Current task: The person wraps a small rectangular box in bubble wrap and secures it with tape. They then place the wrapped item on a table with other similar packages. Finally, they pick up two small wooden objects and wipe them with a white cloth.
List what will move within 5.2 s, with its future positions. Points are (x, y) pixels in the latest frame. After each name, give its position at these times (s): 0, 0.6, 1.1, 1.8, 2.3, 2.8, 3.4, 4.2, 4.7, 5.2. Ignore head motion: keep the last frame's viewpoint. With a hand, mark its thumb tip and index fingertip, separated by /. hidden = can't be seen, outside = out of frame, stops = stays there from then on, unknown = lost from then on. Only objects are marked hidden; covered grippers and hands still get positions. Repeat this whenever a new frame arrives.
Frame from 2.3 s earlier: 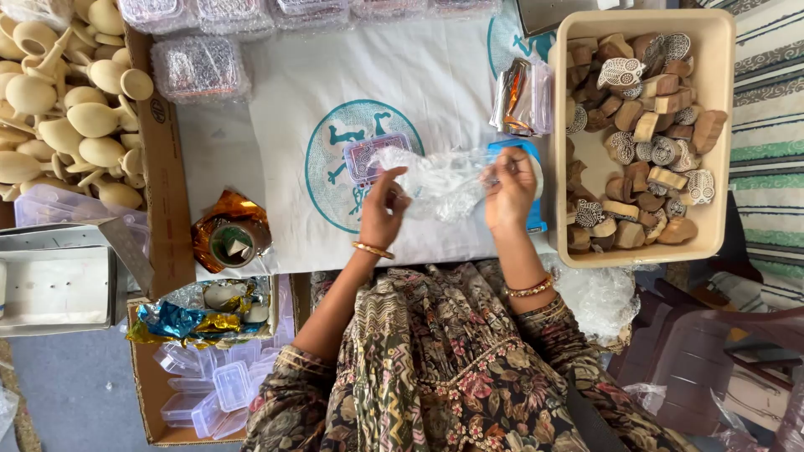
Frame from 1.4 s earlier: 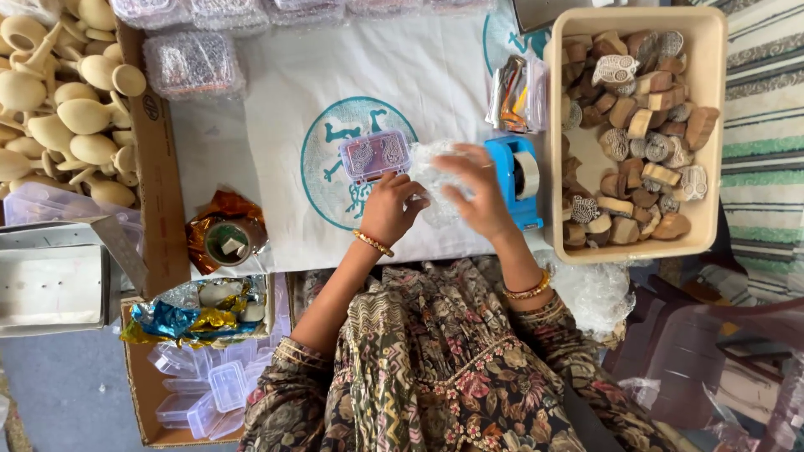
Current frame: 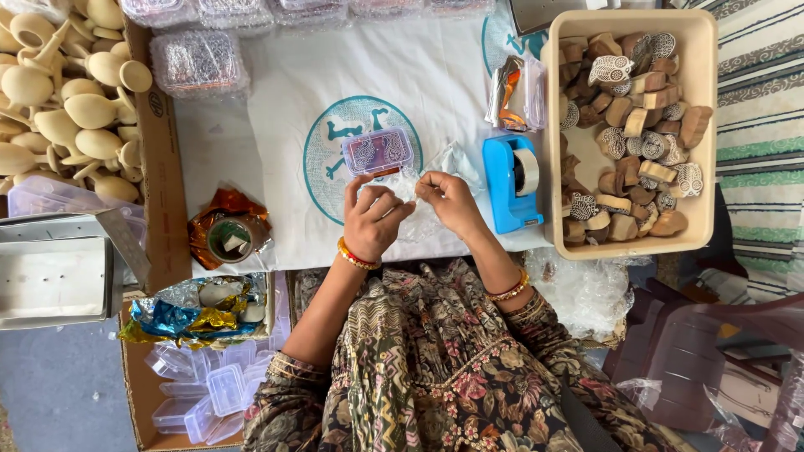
clear bubble wrap sheet: (407, 201) (411, 204) (394, 193) (399, 213) (398, 162) (393, 159) (387, 155) (369, 175) (382, 174) (391, 173)
left hand: (405, 204)/(411, 204) (387, 183)/(379, 185) (345, 171)/(331, 170) (385, 215)/(383, 187) (391, 199)/(383, 182) (378, 194)/(387, 182) (328, 177)/(329, 169) (344, 173)/(341, 167) (386, 209)/(379, 208) (395, 189)/(390, 182)
right hand: (414, 188)/(419, 195) (446, 176)/(430, 170) (444, 174)/(446, 168) (436, 176)/(442, 173) (442, 174)/(440, 144) (413, 188)/(416, 181) (457, 152)/(455, 145) (400, 223)/(401, 208) (400, 202)/(397, 195) (398, 208)/(400, 180)

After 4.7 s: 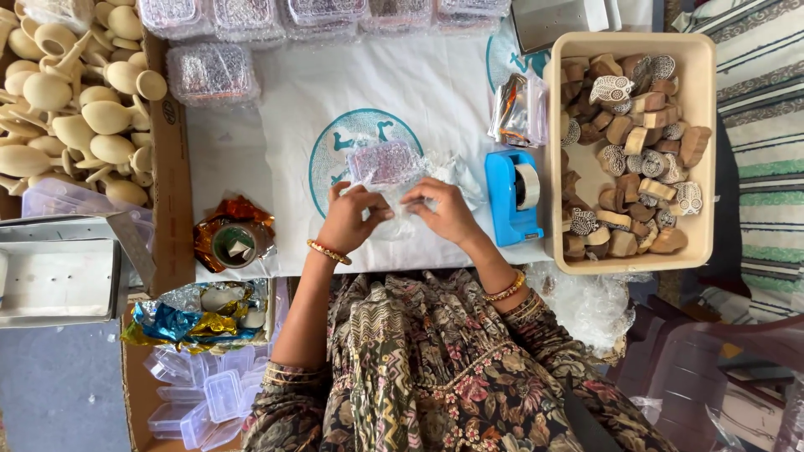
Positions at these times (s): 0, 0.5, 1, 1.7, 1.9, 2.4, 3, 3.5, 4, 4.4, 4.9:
clear bubble wrap sheet: (389, 182) (399, 180) (423, 187) (395, 99) (389, 161) (370, 93) (378, 141) (369, 137) (363, 141) (355, 147) (369, 164)
small translucent purple plastic box: (381, 162) (381, 162) (381, 162) (381, 162) (381, 162) (381, 162) (381, 162) (388, 171) (382, 175) (419, 196) (394, 173)
left hand: (392, 216)/(385, 215) (403, 196)/(398, 189) (359, 184)/(366, 182) (268, 80)/(289, 68) (291, 132)/(304, 133) (267, 85)/(274, 82) (321, 203)/(333, 173) (367, 176)/(371, 154) (358, 165)/(360, 156) (374, 187)/(377, 166) (411, 216)/(408, 190)
right hand: (406, 210)/(404, 203) (405, 215)/(407, 188) (486, 155)/(491, 159) (524, 74)/(525, 73) (489, 128)/(487, 135) (468, 98)/(469, 101) (436, 189)/(434, 184) (428, 178)/(439, 144) (395, 203)/(387, 174) (426, 222)/(426, 187) (407, 202)/(410, 156)

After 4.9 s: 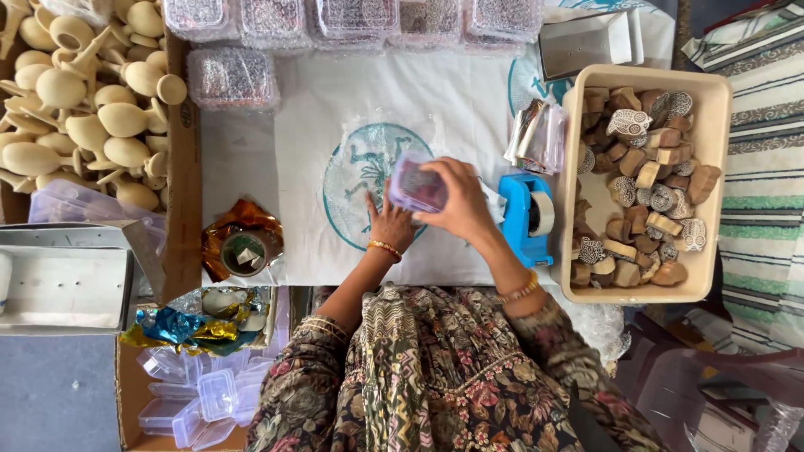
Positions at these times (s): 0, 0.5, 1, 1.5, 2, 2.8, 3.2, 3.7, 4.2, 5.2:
clear bubble wrap sheet: (381, 169) (384, 182) (382, 187) (385, 186) (386, 188) (386, 187) (386, 193) (384, 191) (383, 190) (375, 181)
small translucent purple plastic box: (420, 186) (378, 182) (389, 187) (395, 184) (389, 197) (383, 198) (387, 196) (388, 196) (388, 196) (382, 181)
left hand: (418, 224)/(417, 198) (399, 246)/(406, 220) (396, 244)/(409, 228) (365, 168)/(370, 154) (365, 153)/(373, 147) (353, 206)/(362, 187) (352, 231)/(364, 203) (357, 227)/(371, 214) (363, 224)/(364, 223) (373, 213)/(378, 217)
right hand: (419, 212)/(427, 167) (386, 207)/(385, 169) (395, 183)/(392, 166) (402, 191)/(396, 159) (394, 204)/(384, 175) (402, 216)/(402, 193) (395, 250)/(394, 218) (405, 226)/(410, 222) (409, 203)/(408, 196) (395, 199)/(389, 171)

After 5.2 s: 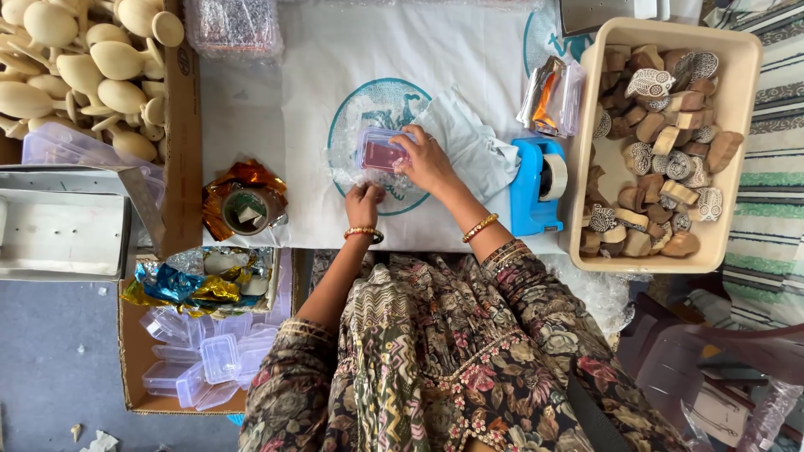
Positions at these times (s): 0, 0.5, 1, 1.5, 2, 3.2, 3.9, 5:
clear bubble wrap sheet: (377, 151) (374, 145) (374, 149) (373, 150) (387, 148) (383, 159) stops
small translucent purple plastic box: (384, 151) (384, 150) (384, 154) (383, 151) (394, 154) (391, 170) stops
left hand: (375, 185)/(379, 189) (377, 186)/(369, 177) (374, 190)/(378, 180) (376, 194)/(369, 166) (371, 154)/(374, 153) (397, 175)/(401, 142) (402, 183)/(406, 150) (401, 171)/(387, 152)
right hand: (398, 170)/(393, 140) (396, 167)/(392, 138) (407, 182)/(383, 140) (407, 193)/(390, 159) (420, 158)/(415, 151) (433, 150)/(430, 133) (437, 138)/(427, 126) (407, 162)/(401, 158)

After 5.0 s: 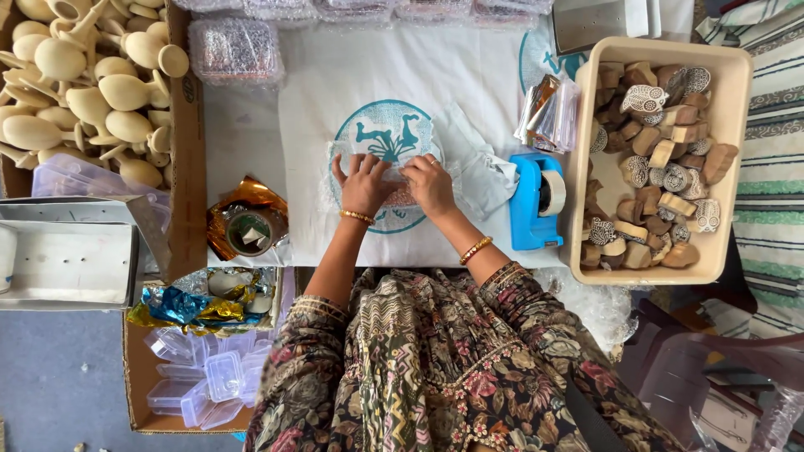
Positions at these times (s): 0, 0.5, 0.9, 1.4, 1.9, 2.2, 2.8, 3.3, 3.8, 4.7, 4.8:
left hand: (402, 184)/(388, 167) (385, 179)/(386, 179) (386, 182)/(385, 182) (386, 198)/(400, 171) (390, 195)/(416, 157) (396, 194)/(427, 159) (394, 196)/(422, 162) (395, 196)/(423, 161) (393, 196)/(427, 160) (397, 198)/(426, 174) (395, 199)/(425, 176)
right hand: (407, 176)/(401, 172) (405, 177)/(407, 176) (408, 199)/(405, 185) (435, 177)/(431, 154) (432, 184)/(438, 150) (448, 178)/(451, 147) (449, 165)/(455, 155) (424, 195)/(427, 193) (472, 160)/(471, 156) (440, 179)/(437, 180) (445, 184)/(439, 186)

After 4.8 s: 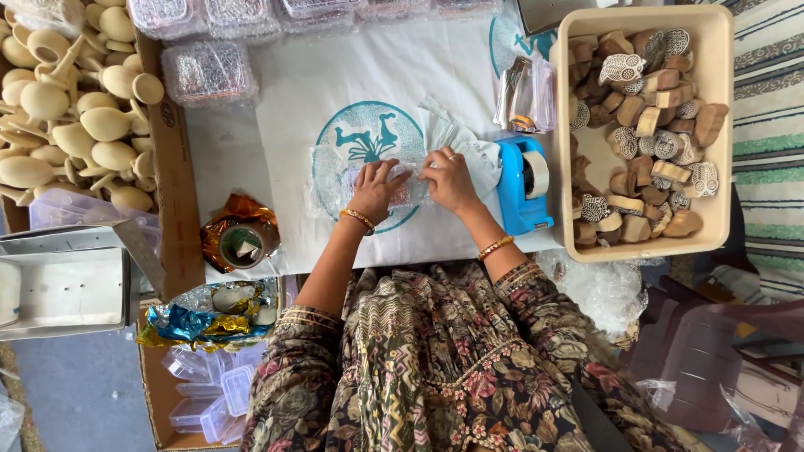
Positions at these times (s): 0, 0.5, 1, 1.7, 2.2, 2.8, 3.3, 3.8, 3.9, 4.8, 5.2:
left hand: (383, 199)/(410, 173) (379, 203)/(413, 165) (397, 195)/(428, 154) (418, 168)/(417, 166) (419, 166)/(417, 165) (422, 182)/(422, 159) (434, 188)/(431, 183) (439, 187)/(429, 177) (435, 188)/(429, 178) (433, 202)/(424, 147) (435, 184)/(434, 158)
right hand: (429, 178)/(424, 181) (432, 185)/(434, 160) (429, 181)/(433, 161) (446, 184)/(455, 184) (436, 211)/(430, 178) (460, 195)/(449, 173) (453, 192)/(447, 174) (446, 186)/(445, 173) (448, 183)/(446, 173) (450, 184)/(442, 165) (459, 178)/(455, 177)

